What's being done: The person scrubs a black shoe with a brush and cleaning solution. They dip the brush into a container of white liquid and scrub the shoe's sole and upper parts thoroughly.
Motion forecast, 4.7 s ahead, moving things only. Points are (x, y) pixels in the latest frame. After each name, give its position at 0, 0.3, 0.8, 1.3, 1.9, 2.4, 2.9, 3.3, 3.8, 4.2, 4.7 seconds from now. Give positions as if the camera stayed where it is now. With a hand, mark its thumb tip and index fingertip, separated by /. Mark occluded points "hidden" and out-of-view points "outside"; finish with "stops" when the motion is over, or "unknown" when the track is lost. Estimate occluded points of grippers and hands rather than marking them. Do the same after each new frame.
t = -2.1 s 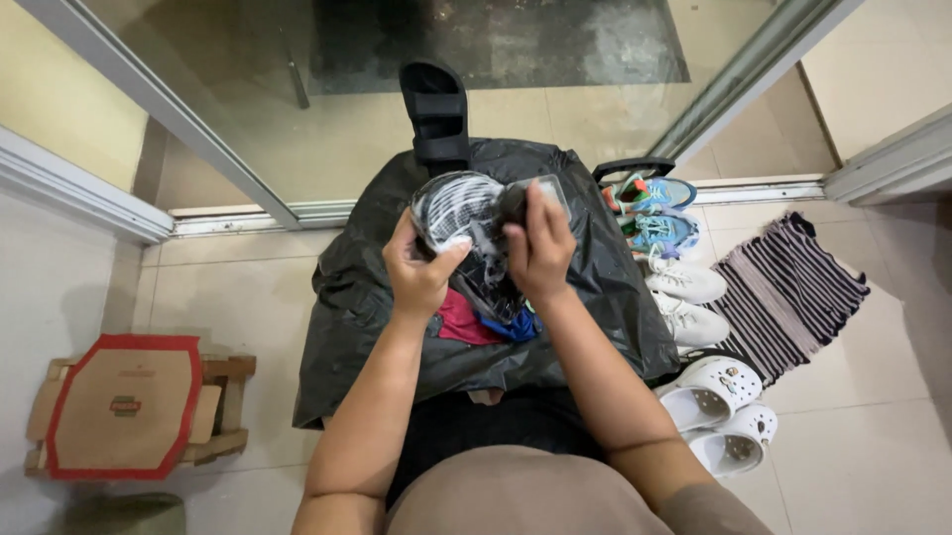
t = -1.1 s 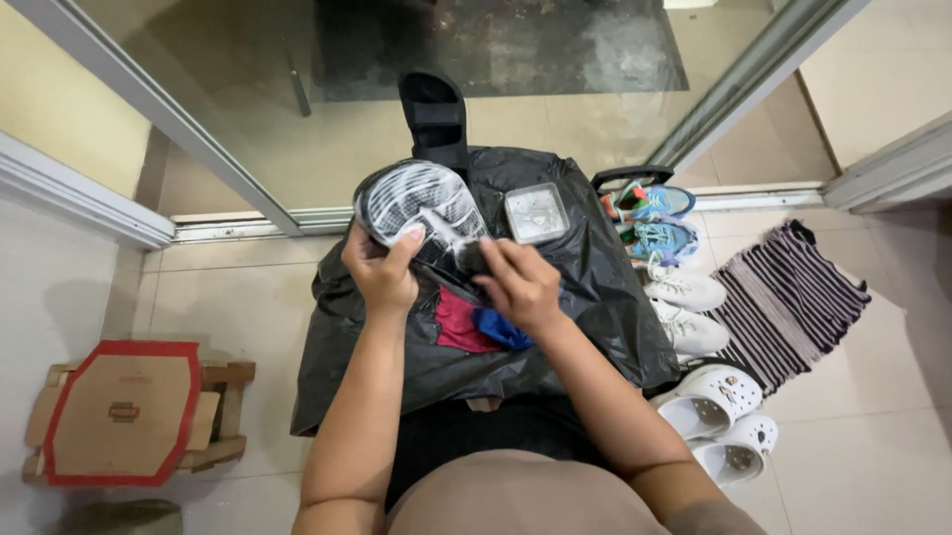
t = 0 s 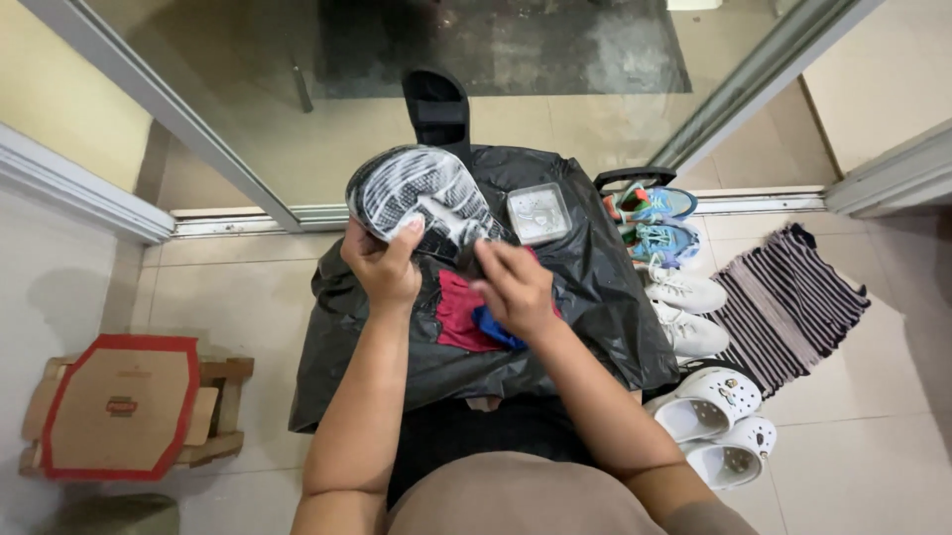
soapy black sandal: (428, 211) (414, 203) (411, 207) (422, 210) (449, 212) (466, 248) (496, 226) (508, 208) stops
dark scrubbing brush: (473, 259) (485, 234) (496, 241) (486, 240) (460, 231) (533, 237) (557, 237) (555, 243) (490, 262) (496, 257) (544, 220)
left hand: (422, 218)/(390, 195) (402, 215)/(368, 191) (397, 218)/(353, 200) (398, 216)/(357, 210) (432, 223)/(381, 210) (424, 213)/(415, 184) (496, 271)/(432, 193) (491, 277)/(462, 241) (478, 283)/(461, 251) (476, 276)/(462, 247) (494, 280)/(474, 242)
right hand: (473, 275)/(477, 240) (478, 253)/(488, 218) (492, 258)/(503, 224) (478, 260)/(491, 222) (460, 250)/(475, 207) (495, 269)/(513, 227) (514, 246)/(541, 234) (529, 233)/(538, 237) (477, 280)/(467, 250) (463, 289)/(482, 249) (510, 245)/(527, 206)

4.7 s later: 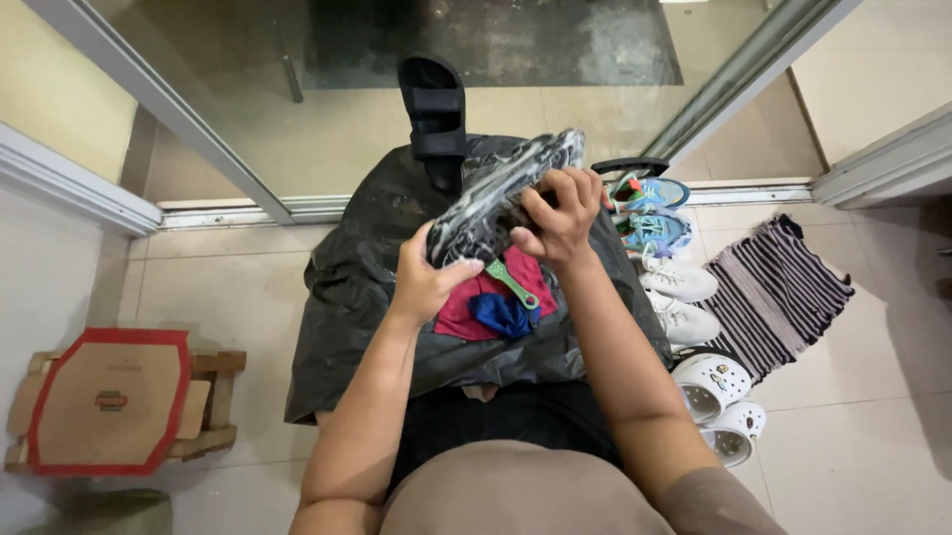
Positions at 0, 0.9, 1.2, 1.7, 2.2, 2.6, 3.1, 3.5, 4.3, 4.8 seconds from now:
soapy black sandal: (498, 198) (493, 199) (493, 206) (489, 216) (482, 210) (485, 208) stops
dark scrubbing brush: (538, 208) (522, 218) (564, 178) (542, 194) (512, 218) (531, 201) (520, 214) (571, 169) (593, 150) (534, 208)
left hand: (488, 270)/(467, 232) (482, 271)/(464, 237) (473, 272)/(455, 239) (477, 281)/(458, 239) (477, 276)/(456, 233) (474, 277)/(455, 238) (479, 276)/(460, 238) (466, 282)/(450, 244) (456, 280)/(436, 237) (470, 272)/(452, 229)
right hand: (505, 234)/(521, 195) (485, 241)/(506, 212) (545, 189)/(557, 167) (504, 209)/(531, 181) (476, 243)/(503, 206) (503, 223)/(527, 189) (493, 232)/(518, 206) (551, 172)/(568, 157) (580, 143)/(597, 132) (501, 228)/(527, 185)

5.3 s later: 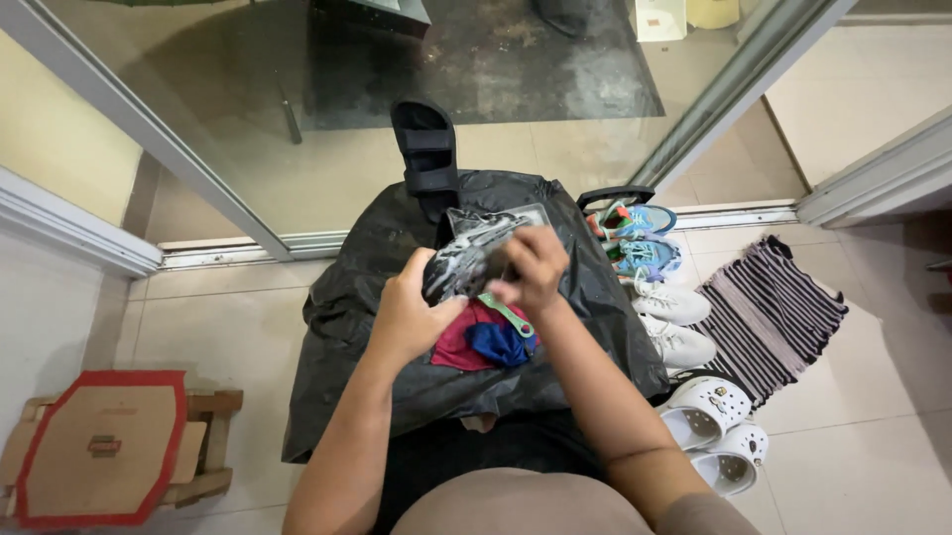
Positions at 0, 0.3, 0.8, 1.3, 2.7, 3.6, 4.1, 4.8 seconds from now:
soapy black sandal: (476, 250) (477, 248) (464, 251) (454, 264) (450, 267) (465, 265) (434, 265) (438, 256)
dark scrubbing brush: (506, 262) (477, 295) (503, 253) (500, 254) (497, 266) (526, 226) (473, 279) (475, 244)
left hand: (465, 303)/(451, 265) (451, 297)/(456, 257) (458, 303)/(448, 260) (468, 302)/(458, 270) (467, 299)/(462, 266) (466, 298)/(475, 237) (458, 281)/(471, 239) (456, 272)/(455, 230)
right hand: (485, 300)/(499, 251) (452, 342)/(472, 285) (487, 270)/(494, 237) (496, 262)/(486, 231) (495, 303)/(481, 238) (514, 259)/(526, 204) (444, 303)/(446, 250) (477, 263)/(483, 232)

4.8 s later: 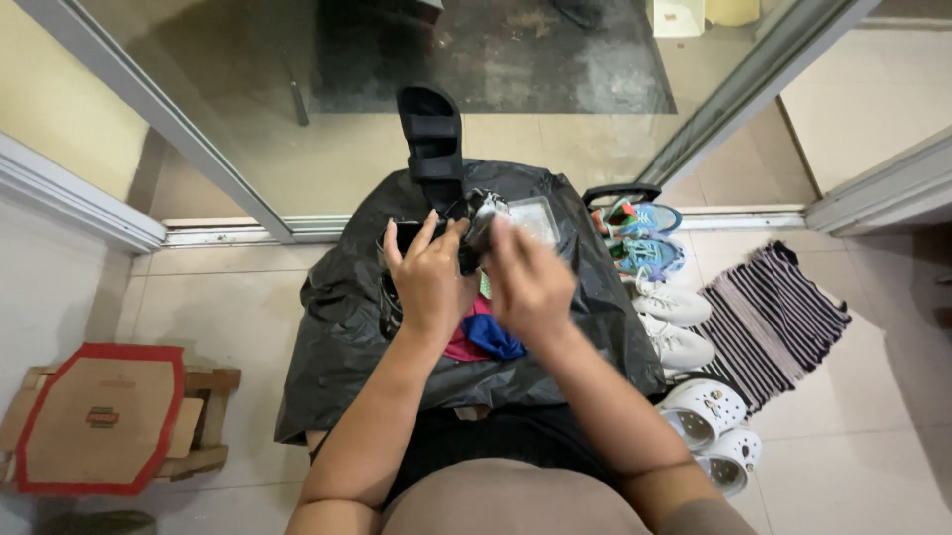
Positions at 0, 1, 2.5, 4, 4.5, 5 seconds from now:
soapy black sandal: (446, 245) (453, 237) (454, 245) (460, 238) (464, 245) (473, 243)
dark scrubbing brush: (483, 235) (504, 216) (506, 251) (497, 275) (522, 240) (527, 243)
left hand: (464, 263)/(464, 220) (467, 262)/(461, 224) (473, 286)/(474, 255) (479, 289)/(468, 259) (476, 290)/(468, 264) (482, 279)/(469, 262)
right hand: (485, 253)/(492, 222) (496, 216)/(505, 189) (486, 276)/(486, 230) (470, 299)/(476, 250) (508, 254)/(509, 214) (521, 258)/(517, 214)

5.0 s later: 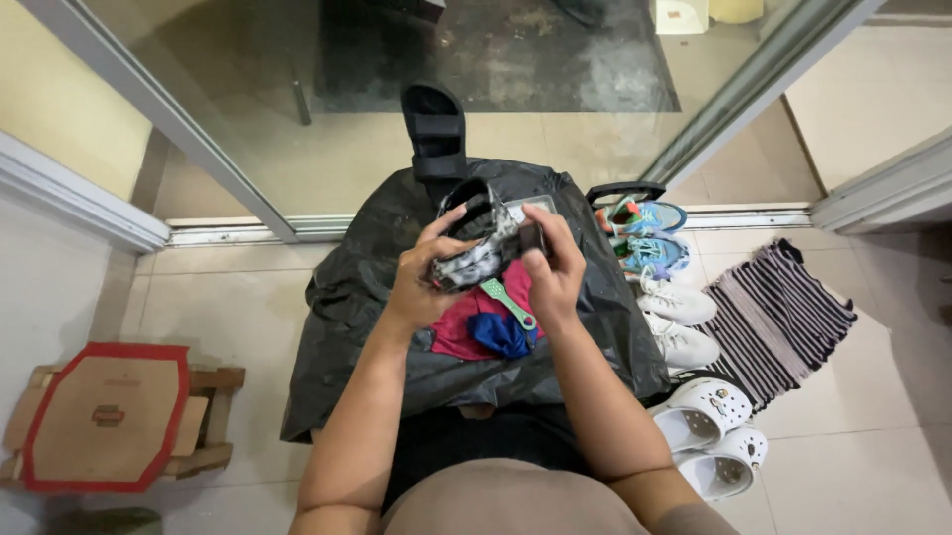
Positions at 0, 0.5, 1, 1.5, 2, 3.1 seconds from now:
dark scrubbing brush: (531, 238) (516, 261) (533, 252) (530, 229) (524, 224) (521, 274)
left hand: (485, 273)/(472, 257) (481, 271)/(465, 259) (483, 271)/(466, 262) (488, 278)/(471, 266) (482, 290)/(459, 272) (490, 279)/(477, 263)
right hand: (525, 253)/(521, 208) (503, 281)/(514, 224) (520, 267)/(528, 219) (527, 229)/(532, 200) (516, 233)/(523, 199) (513, 296)/(534, 232)

